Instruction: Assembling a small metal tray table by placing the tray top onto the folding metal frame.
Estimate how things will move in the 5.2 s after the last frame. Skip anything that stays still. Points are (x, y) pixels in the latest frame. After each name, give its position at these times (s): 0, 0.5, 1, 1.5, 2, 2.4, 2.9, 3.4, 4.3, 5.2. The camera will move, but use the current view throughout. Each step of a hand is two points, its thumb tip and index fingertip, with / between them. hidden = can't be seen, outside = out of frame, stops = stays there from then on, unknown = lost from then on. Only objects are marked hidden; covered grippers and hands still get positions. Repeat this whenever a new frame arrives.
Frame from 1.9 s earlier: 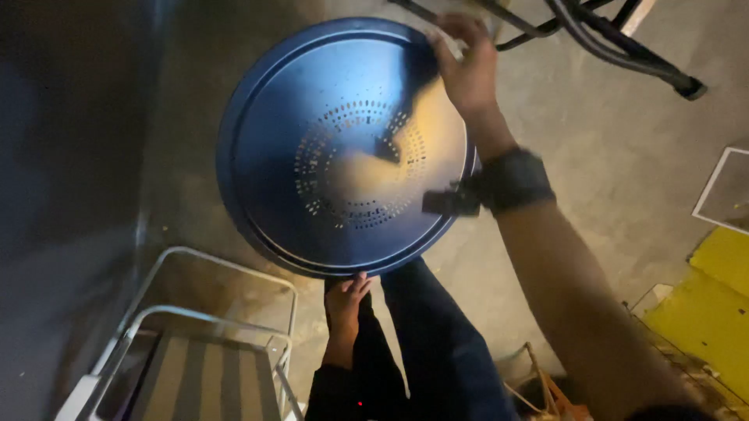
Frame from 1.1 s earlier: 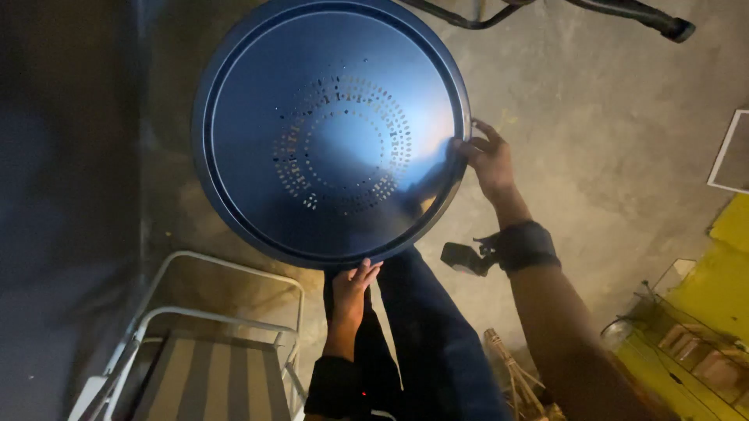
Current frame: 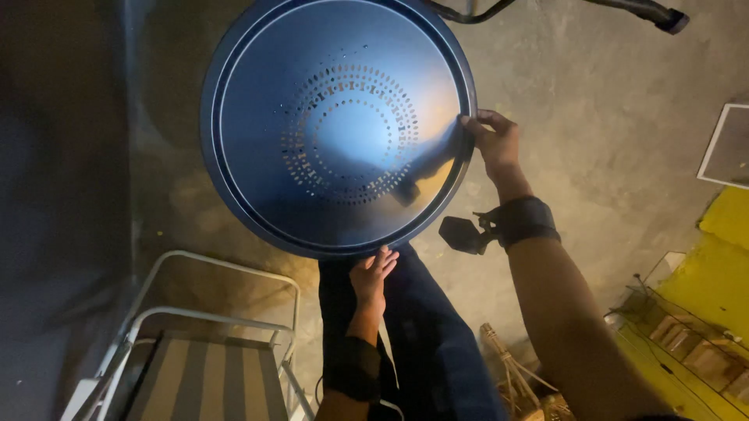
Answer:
left hand: (384, 249)/(388, 250) (385, 248)/(387, 252) (380, 247)/(385, 250) (379, 249)/(381, 253) (373, 248)/(374, 255) (375, 248)/(377, 251) (358, 247)/(347, 244) (224, 177)/(197, 165) (217, 168)/(206, 170) (207, 163)/(209, 174)
right hand: (466, 120)/(468, 117) (471, 124)/(475, 105) (471, 122)/(480, 100) (470, 132)/(478, 116) (467, 133)/(473, 116) (457, 127)/(466, 108) (458, 125)/(459, 118) (457, 120)/(456, 114) (458, 124)/(454, 125) (463, 139)/(464, 109)

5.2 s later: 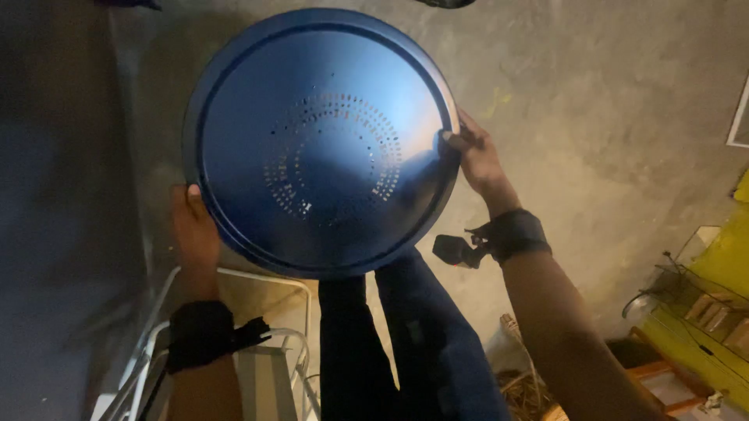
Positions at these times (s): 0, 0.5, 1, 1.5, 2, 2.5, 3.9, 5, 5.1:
round blue perforated metal tray top: (322, 145) (317, 145) (317, 144) (319, 152) (322, 155) (326, 156) (307, 140) (310, 129) (312, 128)
left hand: (196, 185)/(202, 195) (200, 185)/(190, 195) (203, 190)/(198, 195) (208, 194)/(203, 203) (206, 205)/(199, 206) (222, 220)/(208, 213) (256, 248)/(250, 250) (296, 245)/(255, 250) (303, 236)/(238, 234)
right hand: (447, 134)/(445, 103) (448, 123)/(443, 107) (447, 122)/(437, 128) (380, 148)/(391, 105) (345, 160)/(348, 119) (433, 147)/(454, 118) (422, 147)/(439, 121) (432, 140)/(435, 140) (429, 154)/(433, 159)

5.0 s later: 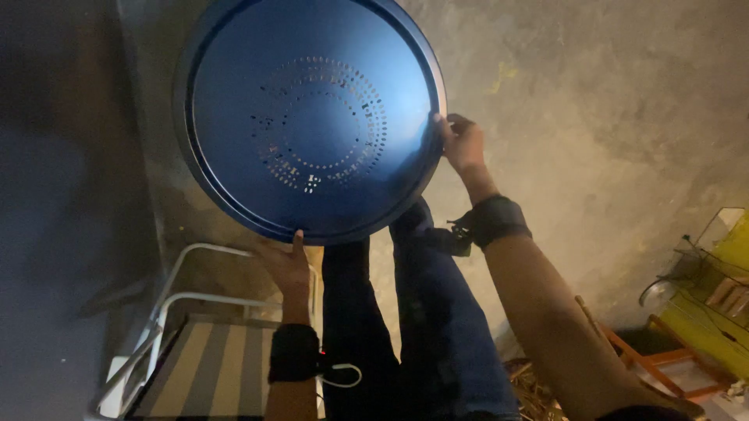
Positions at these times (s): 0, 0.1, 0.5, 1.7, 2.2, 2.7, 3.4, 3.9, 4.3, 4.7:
round blue perforated metal tray top: (310, 112) (312, 110) (309, 100) (301, 118) (302, 122) (309, 126) (268, 119) (228, 119) (221, 123) (245, 134)
left hand: (301, 230)/(261, 236) (307, 221)/(242, 220) (343, 204)/(315, 148) (349, 178)/(330, 96) (326, 155)/(283, 95) (225, 189)/(218, 201) (206, 213)/(205, 220) (168, 230)/(195, 234) (122, 210)/(161, 216) (140, 211)/(167, 207)
right hand: (436, 119)/(440, 119) (433, 134)/(438, 140) (433, 149)/(429, 151) (419, 165)/(420, 165) (429, 148)/(422, 149) (425, 157)/(425, 162) (390, 119)/(392, 115) (326, 80)/(328, 63) (335, 87)/(339, 72) (356, 112)/(356, 103)

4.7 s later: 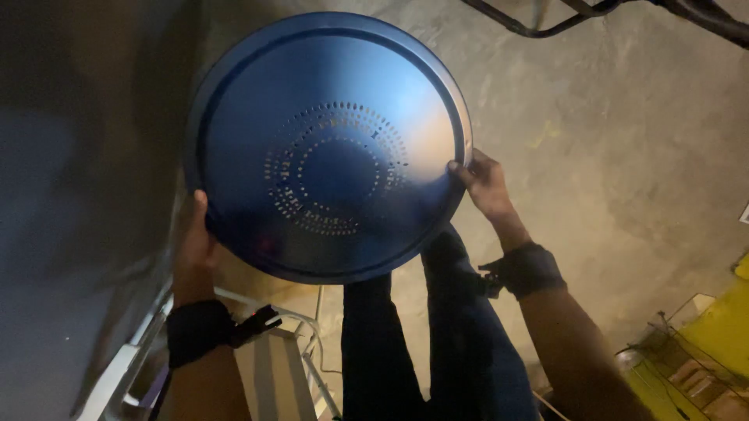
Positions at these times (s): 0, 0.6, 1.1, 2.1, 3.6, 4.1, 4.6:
round blue perforated metal tray top: (328, 150) (327, 146) (287, 164) (288, 158) (358, 99) (352, 96) (381, 98)
left hand: (193, 193)/(213, 193) (167, 174)/(192, 178) (192, 238)/(180, 231) (192, 233)/(173, 230) (329, 235)/(315, 230) (235, 198)/(264, 177) (313, 212)/(300, 184)
right hand: (450, 163)/(449, 154) (468, 145)/(454, 143) (408, 101)/(398, 103) (422, 107)/(411, 86) (430, 200)/(427, 185) (409, 227)/(406, 214) (412, 222)/(409, 211)

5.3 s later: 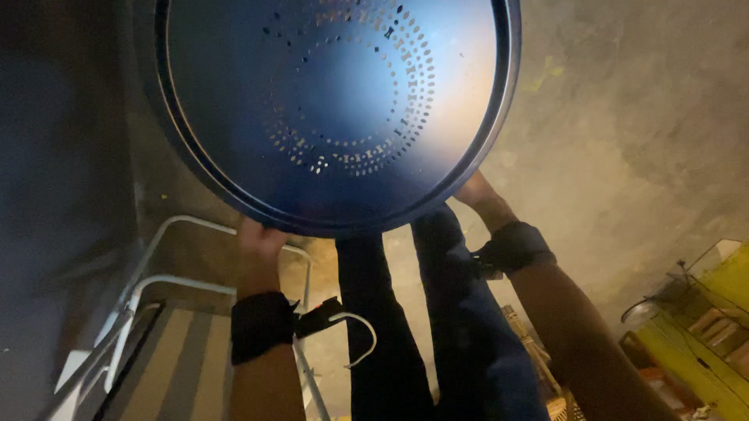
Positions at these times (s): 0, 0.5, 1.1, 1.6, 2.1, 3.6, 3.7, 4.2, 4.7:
round blue perforated metal tray top: (335, 66) (322, 67) (333, 68) (337, 77) (332, 72) (355, 81) (342, 79) (229, 93) (173, 121)
left hand: (292, 215)/(276, 185) (271, 212)/(266, 190) (280, 210)/(290, 213) (274, 201)/(275, 217) (277, 195)/(277, 210) (259, 191)/(243, 178) (260, 198)/(247, 186) (225, 247)/(224, 237) (254, 261)/(234, 260)
right hand: (429, 169)/(425, 155) (447, 165)/(442, 151) (458, 176)/(455, 180) (454, 188)/(446, 176) (452, 184)/(446, 172) (478, 149)/(478, 131) (474, 140)/(474, 121) (388, 82)/(385, 65) (309, 47)/(302, 30)

